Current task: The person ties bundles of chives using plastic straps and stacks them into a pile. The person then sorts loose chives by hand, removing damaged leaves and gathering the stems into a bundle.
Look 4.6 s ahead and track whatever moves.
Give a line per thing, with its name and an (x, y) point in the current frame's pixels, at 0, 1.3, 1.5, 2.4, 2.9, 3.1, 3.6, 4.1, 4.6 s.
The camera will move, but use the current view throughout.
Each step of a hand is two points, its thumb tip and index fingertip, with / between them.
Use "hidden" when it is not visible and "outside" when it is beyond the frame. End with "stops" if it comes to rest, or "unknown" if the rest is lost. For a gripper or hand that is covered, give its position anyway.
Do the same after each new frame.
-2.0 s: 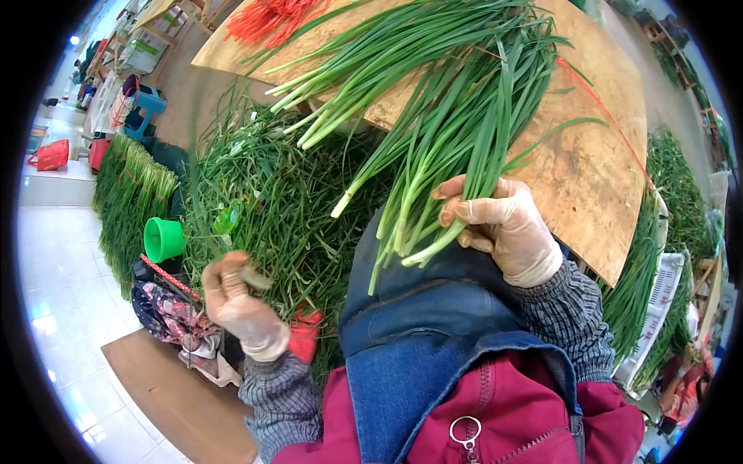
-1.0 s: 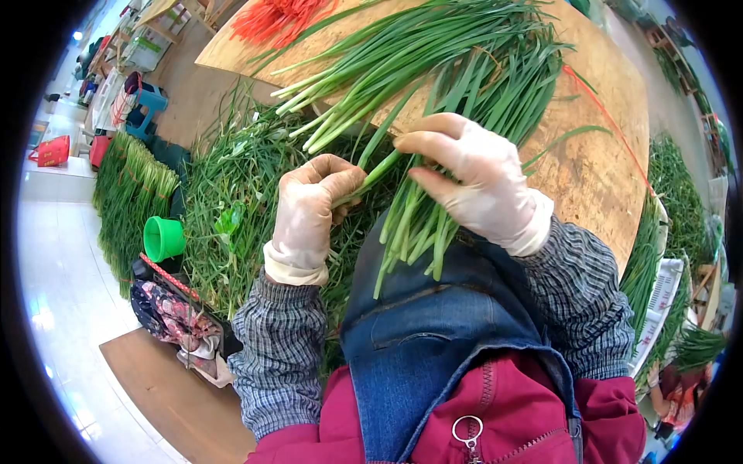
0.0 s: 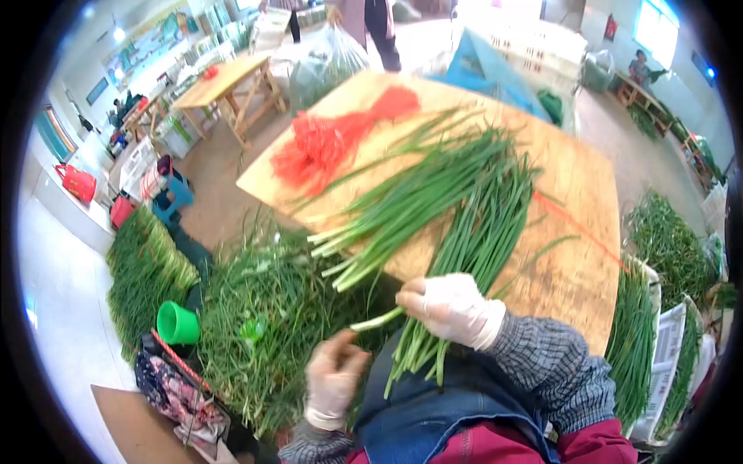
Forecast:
large bunch of green chives: (476, 249) (476, 249) (476, 249) (476, 249) (476, 249) (476, 249) (471, 276) stops
single chive stalk: (397, 312) (410, 328) (415, 329) (410, 331) (404, 309) (404, 309) (426, 311) (416, 309) (422, 309)
left hand: (356, 352)/(347, 335) (354, 321)/(341, 309) (382, 301)/(379, 294) (279, 364)/(277, 356) (362, 312)/(374, 312) (373, 319)/(379, 313) (417, 334)/(423, 323) (408, 406)/(404, 405) (394, 360)/(392, 362)
right hand: (414, 308)/(407, 300) (425, 322)/(417, 313) (420, 334)/(423, 320) (415, 328)/(425, 317) (481, 332)/(477, 322) (478, 346)/(471, 342) (443, 334)/(428, 322) (449, 336)/(426, 317) (451, 336)/(429, 318)

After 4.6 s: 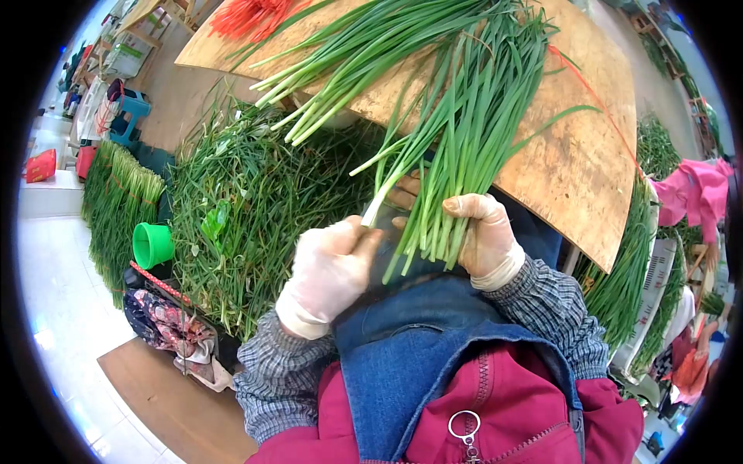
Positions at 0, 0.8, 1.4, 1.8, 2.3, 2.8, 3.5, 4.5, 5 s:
large bunch of green chives: (478, 122) (481, 119) (484, 114) (493, 113) (480, 112) (473, 112) (459, 91) (474, 90) (474, 93)
right hand: (451, 201)/(417, 174) (454, 191)/(411, 177) (460, 194)/(430, 179) (452, 208)/(433, 187) (440, 217)/(426, 196) (425, 191)/(415, 175) (408, 151)/(392, 149) (458, 174)/(429, 168) (452, 171)/(428, 167)

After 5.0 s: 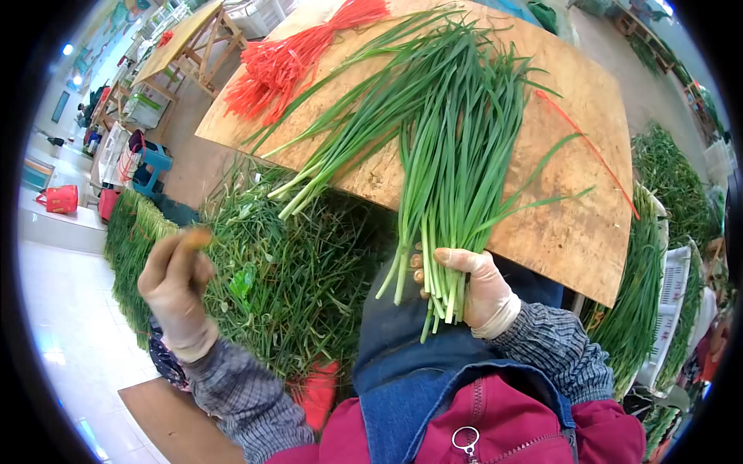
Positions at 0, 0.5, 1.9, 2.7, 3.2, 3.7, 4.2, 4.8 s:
large bunch of green chives: (462, 168) (455, 156) (466, 140) (470, 136) (414, 111) (416, 113) (416, 107) (425, 117)
single red plastic strap: (594, 148) (594, 148) (597, 146) (584, 140) (585, 144) (579, 141) (584, 168) (566, 170)
left hand: (190, 247)/(196, 236) (305, 207)/(275, 184) (468, 279)/(413, 194) (436, 262)/(386, 201) (384, 248)/(391, 220) (393, 248)/(400, 216) (393, 238)/(402, 227) (412, 233)/(412, 217)
right hand: (441, 252)/(423, 247) (430, 256)/(412, 243) (601, 188)/(614, 177) (607, 178)/(608, 176) (607, 172)/(612, 164) (597, 162)/(600, 157) (596, 175)/(598, 173) (581, 178)/(580, 173)

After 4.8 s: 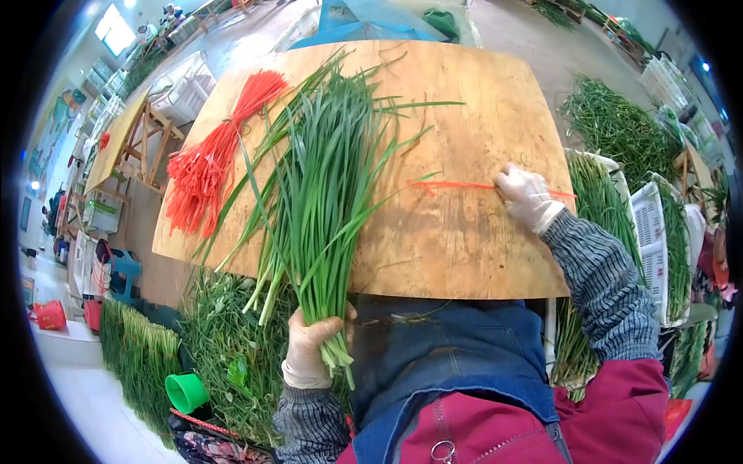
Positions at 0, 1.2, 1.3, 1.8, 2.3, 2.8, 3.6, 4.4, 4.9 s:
large bunch of green chives: (327, 203) (334, 197) (329, 193) (329, 197) (325, 188) stops
loose bunch of green chives: (276, 249) (276, 249) (276, 249) (261, 237) hidden hidden hidden hidden hidden
few thin chive stalks: (265, 148) (265, 148) (265, 148) (265, 148) (278, 136) (234, 132) (263, 235) (260, 264) (302, 224)
left hand: (336, 322)/(341, 300) (222, 271)/(211, 266) (226, 266)/(223, 263) (272, 285)/(273, 286) (246, 168)/(241, 167) (180, 168)/(175, 169) (257, 350)/(259, 333) (248, 384)/(243, 366) (221, 400)/(231, 397)
right hand: (505, 190)/(503, 186) (307, 246)/(297, 249) (305, 245)/(297, 246) (307, 238)/(303, 247) (336, 245)/(348, 251) (292, 217)/(295, 232) (224, 296)/(231, 294) (225, 331)/(223, 318) (244, 281)/(247, 270)

